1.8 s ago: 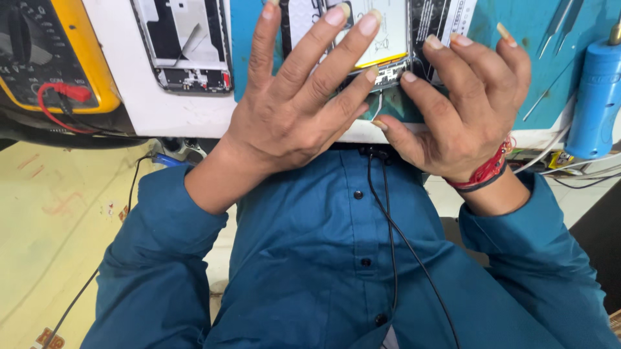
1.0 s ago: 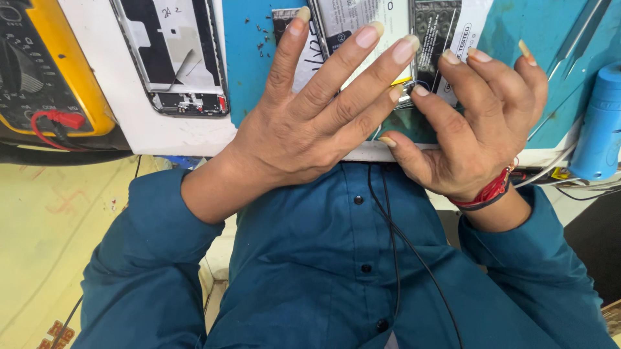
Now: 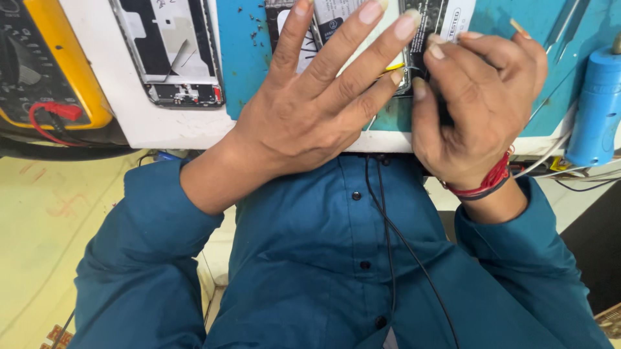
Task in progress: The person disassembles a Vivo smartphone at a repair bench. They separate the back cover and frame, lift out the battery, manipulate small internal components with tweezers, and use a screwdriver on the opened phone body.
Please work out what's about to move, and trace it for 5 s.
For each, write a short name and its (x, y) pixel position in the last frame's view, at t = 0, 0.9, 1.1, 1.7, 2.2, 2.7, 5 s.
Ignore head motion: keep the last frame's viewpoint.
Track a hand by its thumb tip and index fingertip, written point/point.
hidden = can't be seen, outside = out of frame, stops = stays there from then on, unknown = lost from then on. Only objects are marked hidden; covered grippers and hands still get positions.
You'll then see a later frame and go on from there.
opened Vivo phone with white battery: (367, 27) (364, 86) (359, 84) (362, 86) (363, 91) (361, 91) (367, 70)
left hand: (338, 106)/(366, 80) (340, 143)/(370, 121) (339, 141)/(369, 119) (335, 138)/(367, 120) (338, 139)/(371, 121) (336, 137)/(371, 115) (342, 123)/(378, 100)
right hand: (427, 84)/(427, 57) (433, 115)/(437, 99) (429, 109)/(437, 93) (419, 98)/(432, 87) (411, 101)/(418, 90) (429, 111)/(429, 100) unknown

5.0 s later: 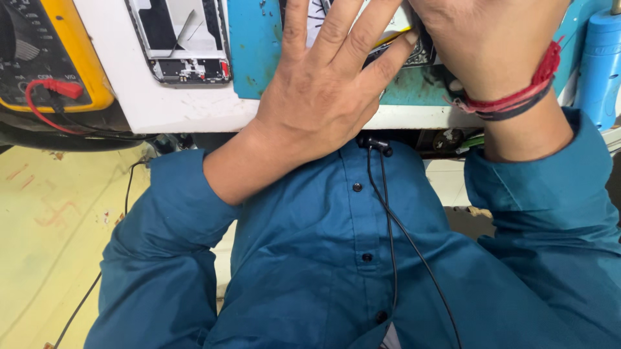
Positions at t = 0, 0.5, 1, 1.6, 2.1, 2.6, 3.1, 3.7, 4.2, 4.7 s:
opened Vivo phone with white battery: (376, 10) (371, 11) (386, 22) (437, 36) (445, 40) (449, 68) (440, 82) (438, 86) stops
long metal tweezers: hidden hidden hidden outside outside outside (613, 4) (582, 10) (572, 11) outside
left hand: (349, 77)/(389, 45) (346, 78)/(386, 46) (368, 88)/(389, 31) (359, 103)/(353, 49) (410, 94)/outside (425, 139)/(388, 3) (411, 144)/(376, 58) (405, 140)/(377, 55) (404, 138)/(376, 54) (407, 140)/(381, 54)

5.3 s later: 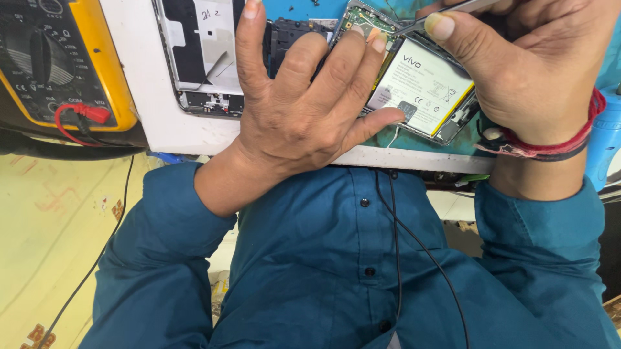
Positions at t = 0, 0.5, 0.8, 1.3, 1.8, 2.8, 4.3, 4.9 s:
long metal tweezers: (475, 4) (465, 6) (425, 20) (422, 22) (421, 21) (423, 22) (497, 94) (492, 99)
left hand: (378, 117)/(363, 39) (375, 116)/(362, 40) (375, 112)/(363, 40) (378, 117)/(364, 41) (373, 113)/(363, 42) (371, 111)/(362, 40) stops
right hand: (444, 45)/(456, 26) (445, 46)/(456, 27) (445, 47)/(455, 29) (446, 50)/(455, 31) (447, 49)/(456, 31) (449, 52)/(455, 33) (438, 62)/(441, 56) (435, 56)/(438, 57)

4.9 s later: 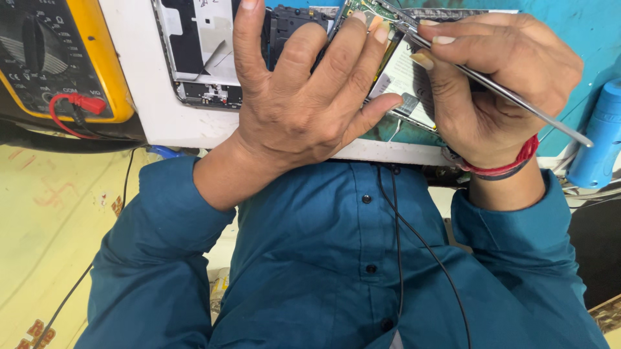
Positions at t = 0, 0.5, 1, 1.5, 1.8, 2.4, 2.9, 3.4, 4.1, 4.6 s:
opened Vivo phone with white battery: (408, 66) (408, 67) (407, 66) (401, 65) (389, 80) stops
long metal tweezers: (495, 87) (493, 89) (490, 91) (489, 91) (483, 103) (476, 108) (470, 110) (469, 111) (474, 105) (480, 98)
left hand: (367, 102)/(363, 34) (368, 100)/(363, 31) (367, 100)/(365, 31) (363, 116)/(358, 19) (354, 128)/(349, 35) (367, 130)/(354, 58) (369, 128)/(355, 55) (361, 128)/(352, 55) (357, 127)/(351, 54) (358, 123)/(348, 54)
right hand: (436, 45)/(439, 46) (436, 47)/(438, 48) (436, 44)/(438, 49) (437, 48)/(439, 53) (421, 62)/(430, 64) (412, 69)/(424, 68) (409, 72)/(420, 71) (406, 73)/(419, 72) (412, 69)/(422, 70) (420, 71)/(426, 68)

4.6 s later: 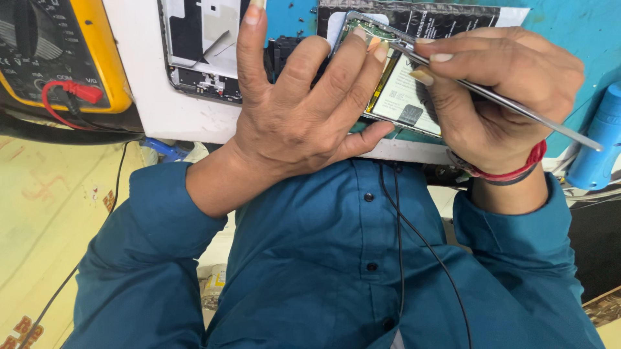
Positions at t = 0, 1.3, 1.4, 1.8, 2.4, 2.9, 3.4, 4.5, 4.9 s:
opened Vivo phone with white battery: (401, 80) (397, 78) (396, 78) (396, 77) (393, 76) (390, 73) stops
long metal tweezers: (497, 98) (503, 91) (501, 92) (499, 92) (488, 91) (495, 75) (500, 70) (502, 51) (508, 61)
left hand: (367, 120)/(361, 48) (361, 119)/(364, 47) (361, 119)/(364, 47) (360, 118)/(360, 53) (357, 116)/(356, 52) (349, 117)/(352, 51) (346, 117)/(348, 52) stops
right hand: (435, 68)/(442, 65) (432, 64)/(441, 61) (432, 66)/(441, 61) (431, 64)/(439, 59) (427, 63)/(437, 57) (433, 53)/(447, 53) (437, 58)/(444, 49) (439, 58)/(443, 48) (449, 64)/(458, 50)

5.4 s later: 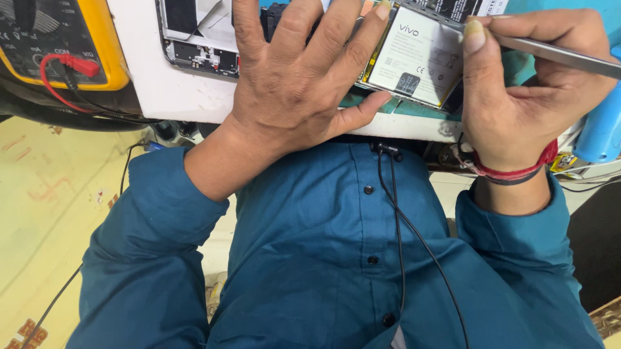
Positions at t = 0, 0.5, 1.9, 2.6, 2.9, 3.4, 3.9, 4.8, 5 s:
opened Vivo phone with white battery: (400, 46) (397, 45) (344, 75) (343, 79) (336, 63) (337, 68) (340, 71) (341, 76) (339, 78)
long metal tweezers: (548, 51) (568, 67) (438, 81) (432, 88) (425, 84) (426, 88) (442, 97) (412, 95) (410, 97)
left hand: (354, 97)/(357, 25) (348, 95)/(352, 23) (360, 127)/(376, 109) (358, 128)/(371, 115) (350, 123)/(357, 110) (347, 123)/(360, 115) (349, 128)/(363, 119) (350, 135)/(363, 119) (349, 135)/(362, 121)
right hand: (483, 53)/(500, 34) (502, 69)/(524, 49) (427, 84)/(430, 73) (423, 92)/(427, 80) (415, 87)/(422, 83) (413, 88)/(420, 84) (409, 96)/(420, 88) (384, 110)/(404, 106) (382, 111)/(402, 107)

